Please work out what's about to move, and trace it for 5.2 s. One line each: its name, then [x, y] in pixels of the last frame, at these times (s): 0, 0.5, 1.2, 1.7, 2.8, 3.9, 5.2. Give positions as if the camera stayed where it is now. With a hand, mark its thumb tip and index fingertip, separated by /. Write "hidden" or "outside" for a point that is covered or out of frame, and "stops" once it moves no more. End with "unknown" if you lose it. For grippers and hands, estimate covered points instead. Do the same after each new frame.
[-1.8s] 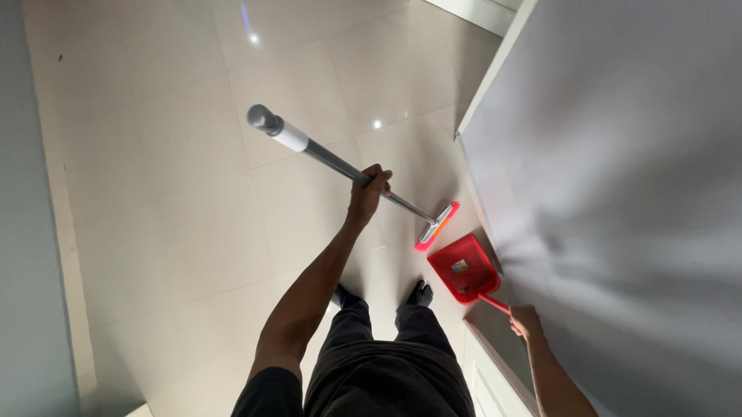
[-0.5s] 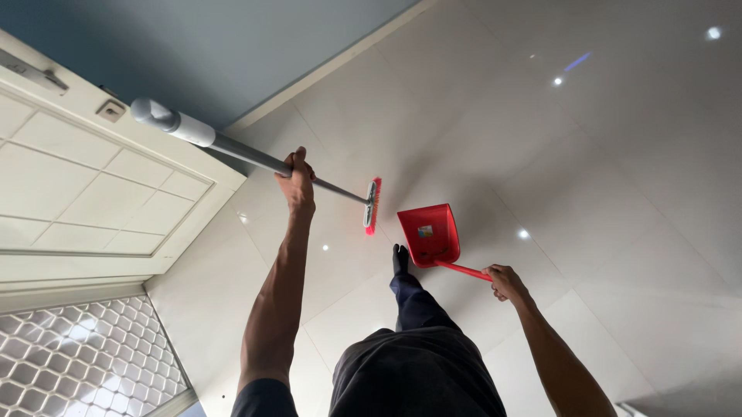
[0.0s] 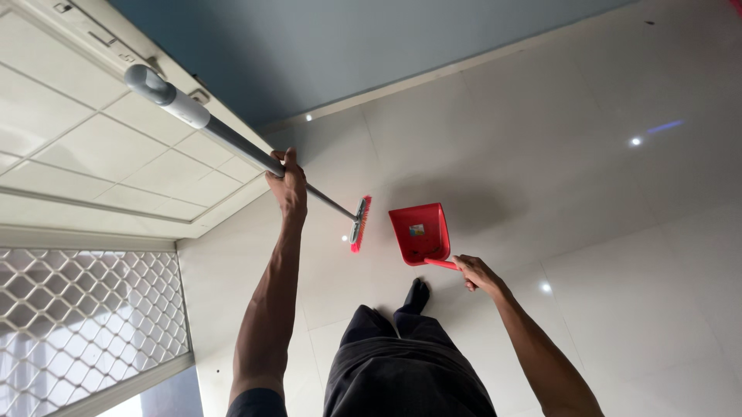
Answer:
red broom with grey handle: [294, 180] [216, 141] [152, 118] [147, 149] [213, 204] [332, 137] outside
red long-handled dustpan: [421, 236] [399, 205] [333, 170] [321, 193] [316, 199] [319, 193] [319, 193]
left hand: [291, 149]/[292, 164] [205, 110]/[168, 105] [151, 94]/[135, 83] [156, 133]/[150, 118] [214, 192]/[222, 184] [355, 145]/[352, 156] [260, 29]/[260, 34]
right hand: [454, 260]/[462, 272] [383, 211]/[386, 208] [292, 165]/[290, 159] [272, 188]/[275, 183] [282, 181]/[276, 172] outside/[354, 21] outside

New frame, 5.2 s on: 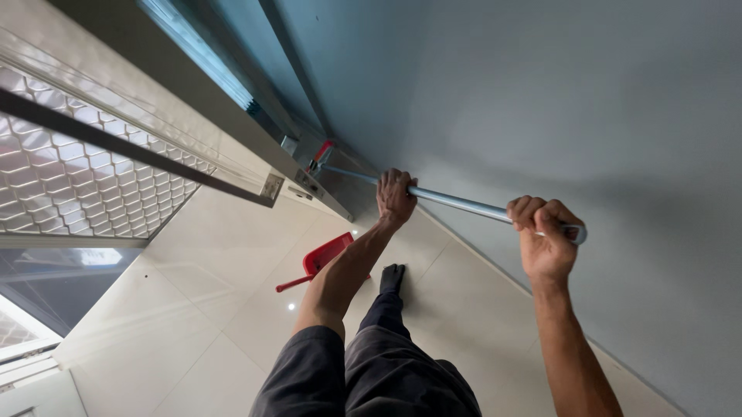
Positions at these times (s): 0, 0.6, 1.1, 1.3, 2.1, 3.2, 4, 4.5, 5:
red broom with grey handle: [400, 188] [356, 146] [382, 170] [422, 183] [362, 172] [451, 230] [425, 217] [531, 323] [480, 326]
left hand: [414, 184]/[409, 186] [361, 151]/[345, 136] [389, 177]/[385, 175] [438, 185]/[426, 198] [372, 176]/[367, 177] [455, 215]/[450, 222] [431, 208]/[424, 209] [533, 292]/[512, 301] [487, 291]/[473, 294]
right hand: [543, 212]/[541, 232] [398, 146]/[392, 151] [436, 183]/[432, 191] [504, 179]/[495, 196] [418, 170]/[418, 188] [551, 249]/[549, 276] [492, 238]/[492, 259] [650, 371]/[647, 404] [589, 398]/outside

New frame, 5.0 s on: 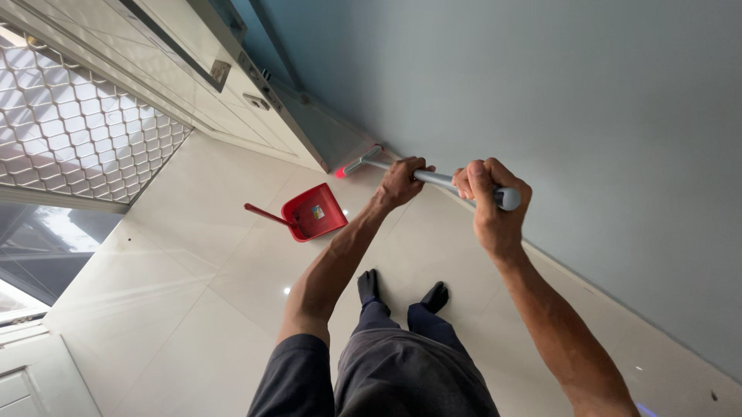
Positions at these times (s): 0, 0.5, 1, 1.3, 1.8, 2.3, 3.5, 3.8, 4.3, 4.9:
red broom with grey handle: [413, 175] [401, 191] [483, 251] [451, 237] [460, 252] [597, 303] [359, 202] [308, 203] [311, 206] [253, 249]
left hand: [432, 170]/[420, 177] [428, 192]/[412, 199] [440, 221]/[457, 192] [491, 239]/[503, 204] [480, 248]/[432, 250] [585, 237]/[564, 257] [246, 153]/[261, 199] [195, 172]/[203, 214] [186, 204]/[202, 239] [150, 260]/[171, 287]
right hand: [477, 162]/[478, 197] [448, 181]/[443, 214] [504, 253]/[519, 261] [442, 236]/[449, 227] [422, 232]/[439, 248] [551, 285]/[560, 292] [334, 203]/[355, 207] [293, 203]/[307, 210] [311, 199]/[322, 200] [273, 238]/[269, 240]

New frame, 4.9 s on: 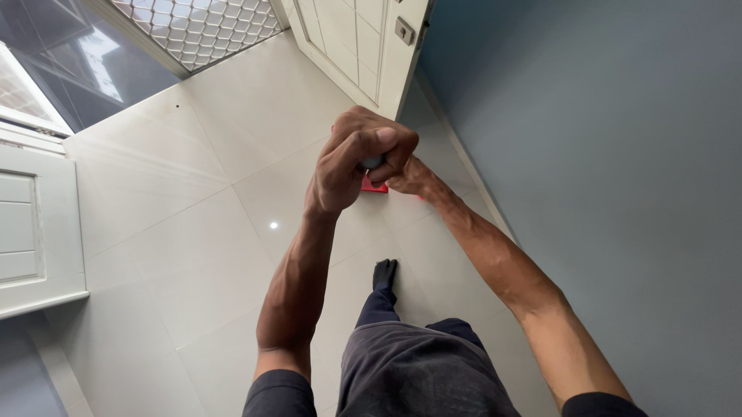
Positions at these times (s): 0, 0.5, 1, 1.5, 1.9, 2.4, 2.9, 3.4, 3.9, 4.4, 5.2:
red broom with grey handle: [388, 171] [379, 181] [342, 194] [388, 164] [350, 174] [355, 173] [415, 153] [399, 179] [514, 247] [640, 380] [520, 239]
left hand: [379, 132]/[359, 169] [304, 158]/[298, 197] [259, 160]/[255, 206] [326, 134]/[318, 173] [282, 151]/[276, 189] [325, 137]/[312, 179] [373, 144]/[359, 171] [384, 164]/[363, 192] [578, 239]/[519, 252] [699, 344]/[671, 350] [560, 173]/[530, 206]
right hand: [374, 170]/[371, 171] [365, 176]/[376, 184] [320, 188]/[334, 195] [375, 163]/[380, 166] [331, 174]/[341, 178] [340, 173]/[354, 182] [391, 149]/[402, 152] [367, 177]/[369, 166] [468, 222]/[484, 239] [587, 337]/[593, 352] [469, 204]/[479, 221]

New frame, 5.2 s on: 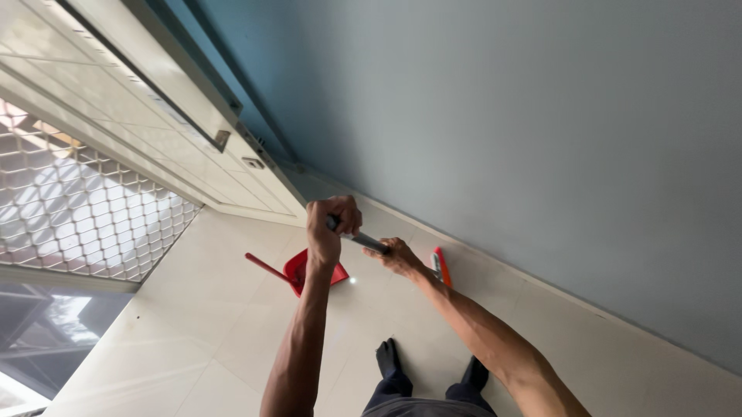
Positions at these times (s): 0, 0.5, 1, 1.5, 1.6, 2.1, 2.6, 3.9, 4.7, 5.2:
red broom with grey handle: [392, 253] [325, 259] [519, 298] [542, 325] [512, 313] [313, 267] [313, 282] [343, 288] [217, 314] [249, 334]
left hand: [328, 200]/[334, 230] [288, 220]/[286, 255] [502, 248]/[478, 264] [529, 255]/[518, 287] [488, 236]/[481, 272] [235, 215]/[245, 258] [222, 235]/[236, 278] [250, 238]/[258, 268] [72, 308]/[92, 341] [129, 321]/[155, 351]
right hand: [364, 250]/[384, 257] [308, 255]/[322, 262] [488, 278]/[498, 295] [515, 310]/[527, 325] [487, 299]/[498, 314] [298, 261]/[312, 268] [301, 270]/[316, 278] [328, 277]/[348, 286] [213, 317]/[235, 321] [239, 319]/[263, 324]

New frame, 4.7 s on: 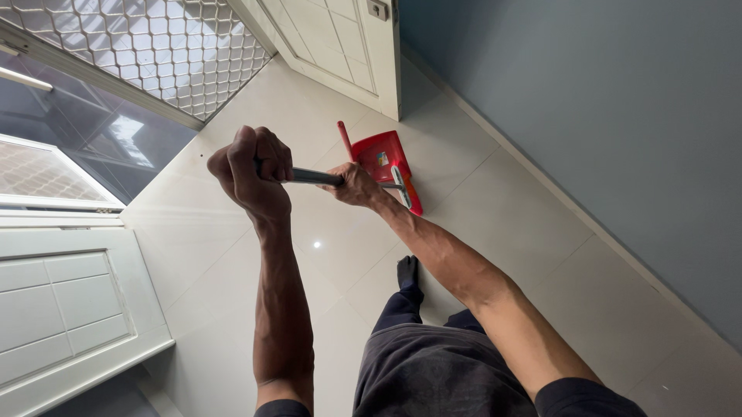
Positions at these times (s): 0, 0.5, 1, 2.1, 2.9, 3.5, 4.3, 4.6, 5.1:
red broom with grey handle: [347, 181] [383, 212] [586, 294] [399, 176] [727, 280] outside [659, 218] outside outside
left hand: [243, 131]/[256, 174] [325, 166]/[336, 208] [588, 235]/[565, 265] [391, 167]/[368, 183] outside/[741, 241] outside outside outside outside
right hand: [320, 181]/[340, 192] [350, 191]/[370, 203] [537, 261]/[559, 280] [374, 166]/[378, 171] [646, 252]/[658, 269] [652, 238]/[661, 253] [574, 186]/[574, 204] [680, 258]/[695, 278] [728, 342]/[735, 351]

